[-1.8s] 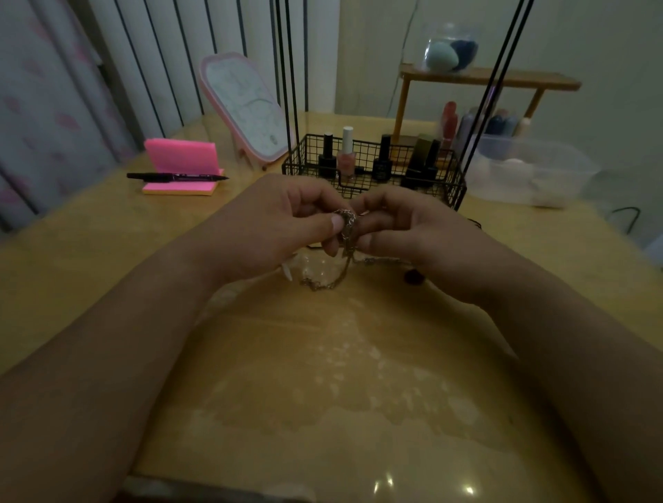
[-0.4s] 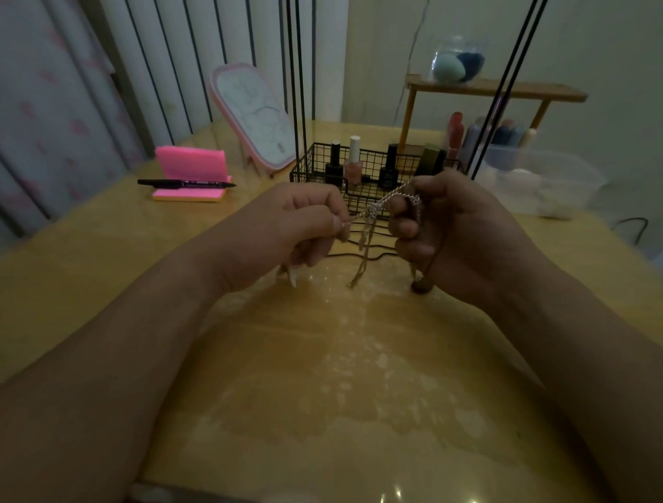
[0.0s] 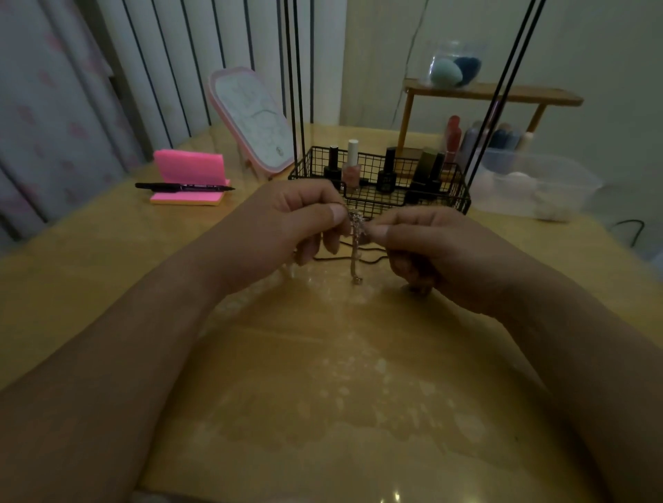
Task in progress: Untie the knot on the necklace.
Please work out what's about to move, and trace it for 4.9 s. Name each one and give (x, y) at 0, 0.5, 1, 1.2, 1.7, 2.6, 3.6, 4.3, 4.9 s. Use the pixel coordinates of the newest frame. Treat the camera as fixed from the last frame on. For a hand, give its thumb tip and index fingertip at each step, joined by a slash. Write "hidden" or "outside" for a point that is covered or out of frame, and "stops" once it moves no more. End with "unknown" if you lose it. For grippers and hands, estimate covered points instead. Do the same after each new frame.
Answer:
gold necklace with star pendant: (355, 244) (358, 253) (343, 244) (346, 252) (358, 260) (366, 252) (363, 249) (373, 250) (368, 230)
silver chain necklace: (362, 227) (372, 239) (352, 225) (357, 233) (377, 252) (400, 223) (395, 269) (395, 270) (389, 254)
left hand: (335, 213)/(341, 234) (353, 232)/(358, 232) (344, 221)/(346, 221) (352, 233)/(354, 232) (363, 252)/(369, 242) (371, 232)/(378, 235) (357, 221)/(363, 219) (374, 234)/(377, 227) (364, 217)/(366, 209)
right hand: (374, 236)/(366, 247) (371, 229)/(381, 240) (360, 227)/(360, 229) (363, 224)/(356, 233) (387, 204)/(379, 228) (420, 201)/(402, 200) (380, 242)/(375, 251) (392, 228)/(389, 229) (389, 234)/(389, 233)

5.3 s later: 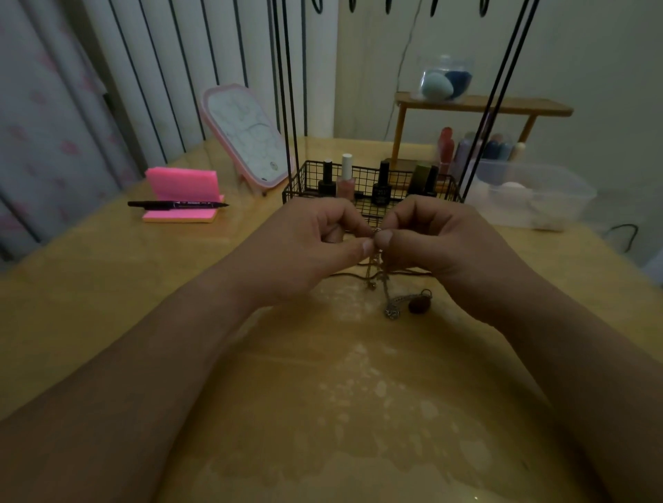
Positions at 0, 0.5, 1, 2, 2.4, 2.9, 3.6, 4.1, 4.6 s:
gold necklace with star pendant: (374, 257) (373, 261) (372, 265) (371, 236) (336, 234) (326, 231) (353, 233) (379, 231) (346, 222)
silver chain necklace: (387, 290) (384, 295) (389, 300) (401, 297) (411, 300) (360, 308) stops
left hand: (371, 242)/(371, 242) (357, 252)/(360, 261) (361, 251)/(359, 259) (354, 218)/(356, 234) (320, 185)/(312, 218) (341, 195)/(364, 210) (335, 242)/(375, 231) (349, 244)/(372, 252) (341, 194)/(357, 191)
right hand: (382, 242)/(383, 243) (379, 249)/(380, 251) (377, 251)/(381, 246) (381, 249)/(387, 251) (399, 242)/(394, 246) (373, 259)/(362, 287) (398, 228)/(390, 245) (428, 174)/(424, 217) (385, 193)/(324, 249)

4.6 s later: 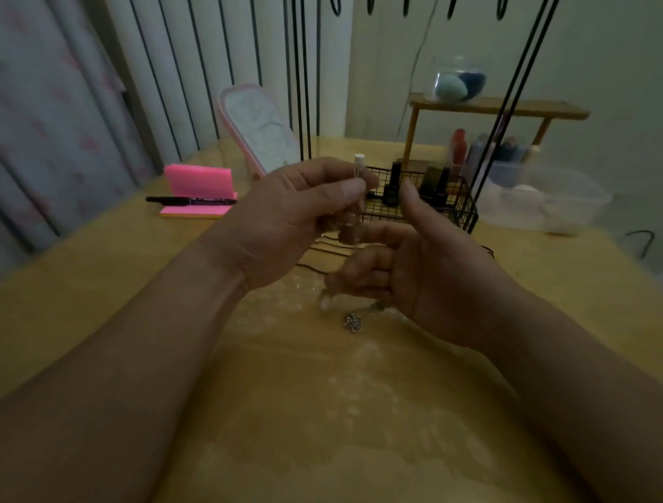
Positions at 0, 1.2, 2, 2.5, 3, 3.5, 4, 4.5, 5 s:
gold necklace with star pendant: (358, 220) (386, 236) (384, 238) (388, 257) (390, 258) (388, 257) (385, 261) (386, 266) (384, 261)
left hand: (354, 193)/(371, 189) (367, 240)/(368, 245) (367, 239)/(370, 247) (375, 256)/(377, 266) (379, 259)/(377, 248) (379, 257)/(378, 260) (379, 263)/(377, 265) (380, 264)/(377, 267) (375, 257)/(371, 263)
right hand: (398, 192)/(336, 246) (402, 233)/(386, 247) (394, 235)/(387, 254) (397, 258)/(389, 256) (395, 266)/(394, 268) (396, 261)/(394, 264) (392, 261)/(389, 256) (392, 271)/(390, 266) (392, 268)/(386, 260)

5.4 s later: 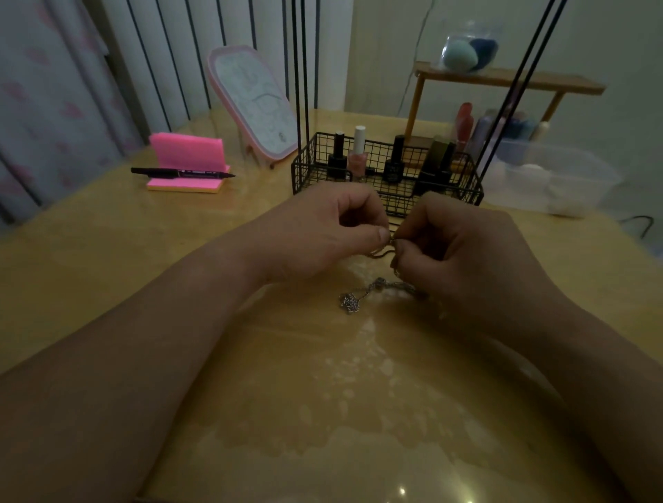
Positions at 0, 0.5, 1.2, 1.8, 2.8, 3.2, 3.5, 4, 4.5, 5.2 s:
gold necklace with star pendant: (394, 243) (389, 252) (387, 249) (391, 243) (392, 226) (386, 232) (388, 228) (389, 244) (386, 247) (388, 239)
left hand: (382, 238)/(381, 239) (384, 243)/(382, 251) (381, 236)/(378, 242) (387, 236)/(387, 236) (376, 220)/(372, 217) (372, 232)/(374, 218) (374, 236)/(374, 227) (385, 239)/(382, 238) (386, 243)/(379, 246) (382, 234)/(376, 237)
right hand: (395, 249)/(401, 246) (393, 252)/(402, 252) (393, 246)/(396, 243) (398, 238)/(402, 235) (395, 241)/(397, 243) (396, 235)/(392, 238) (394, 237)/(393, 246) (391, 247)/(394, 256) (394, 244)/(394, 252) (393, 240)/(393, 244)

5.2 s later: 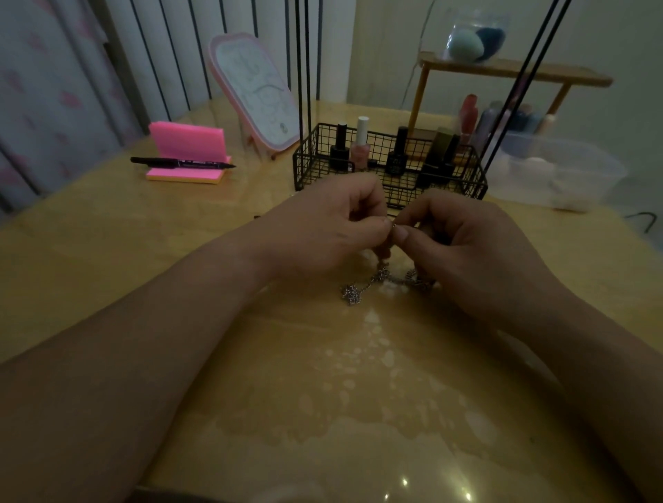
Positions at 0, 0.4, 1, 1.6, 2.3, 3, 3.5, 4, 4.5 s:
gold necklace with star pendant: (391, 230) (399, 226) (389, 239) (395, 241) (398, 237) (394, 238) (397, 241) stops
left hand: (384, 225)/(379, 228) (387, 227)/(391, 215) (390, 224)/(393, 224) (392, 230)/(392, 235) (393, 230)/(392, 232) (389, 223)/(388, 235) (392, 230)/(391, 232) (393, 232)/(392, 230) (391, 234)/(391, 243)
right hand: (396, 231)/(395, 235) (411, 223)/(409, 238) (397, 233)/(403, 241) (401, 233)/(407, 241) (407, 222)/(402, 244) (407, 230)/(402, 230) (402, 234)/(407, 237) (407, 237)/(412, 237) (401, 242)/(406, 242)

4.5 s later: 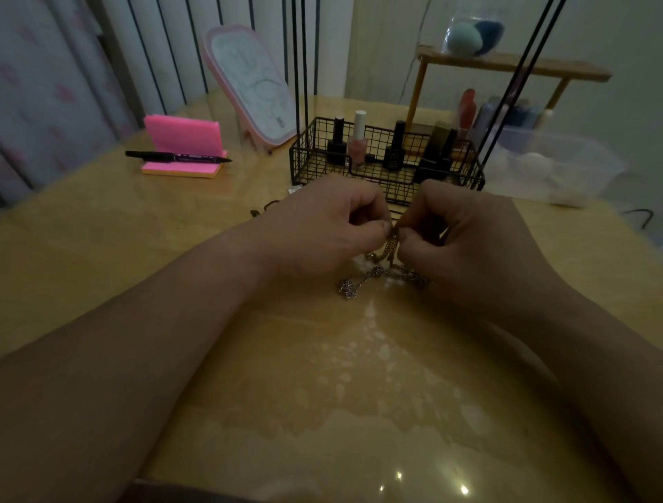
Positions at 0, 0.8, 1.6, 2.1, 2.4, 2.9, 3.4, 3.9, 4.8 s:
gold necklace with star pendant: (393, 240) (395, 231) (386, 230) (381, 235) (384, 228) (390, 217) (380, 223) (384, 217) (394, 224)
left hand: (388, 228)/(388, 237) (387, 219)/(384, 223) (380, 216)/(382, 218) (375, 213)/(375, 214) (375, 219)/(378, 216) (372, 217)/(377, 214) (368, 222)/(372, 223) (369, 212)/(371, 215) (370, 237)/(386, 222)
right hand: (397, 236)/(402, 236) (404, 222)/(408, 223) (395, 223)/(400, 228) (405, 212)/(412, 217) (382, 238)/(392, 211) (392, 237)/(398, 209) (389, 231)/(390, 225) (397, 224)/(403, 223) (401, 224)/(409, 232)

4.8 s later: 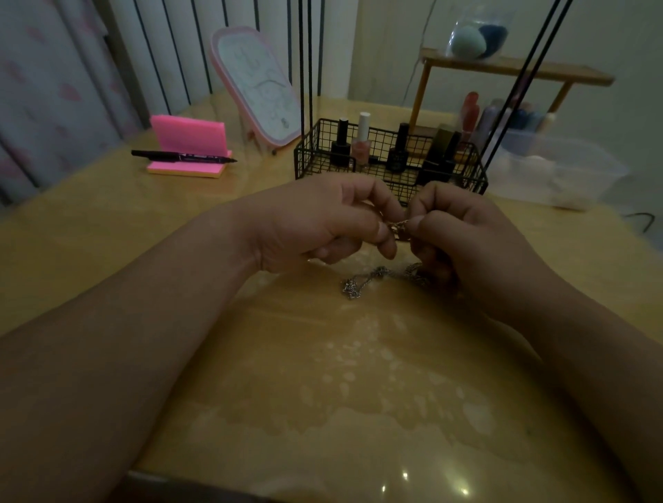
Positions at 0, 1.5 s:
left hand: (374, 238)/(390, 222) (387, 208)/(387, 211)
right hand: (405, 225)/(414, 233) (418, 224)/(413, 203)

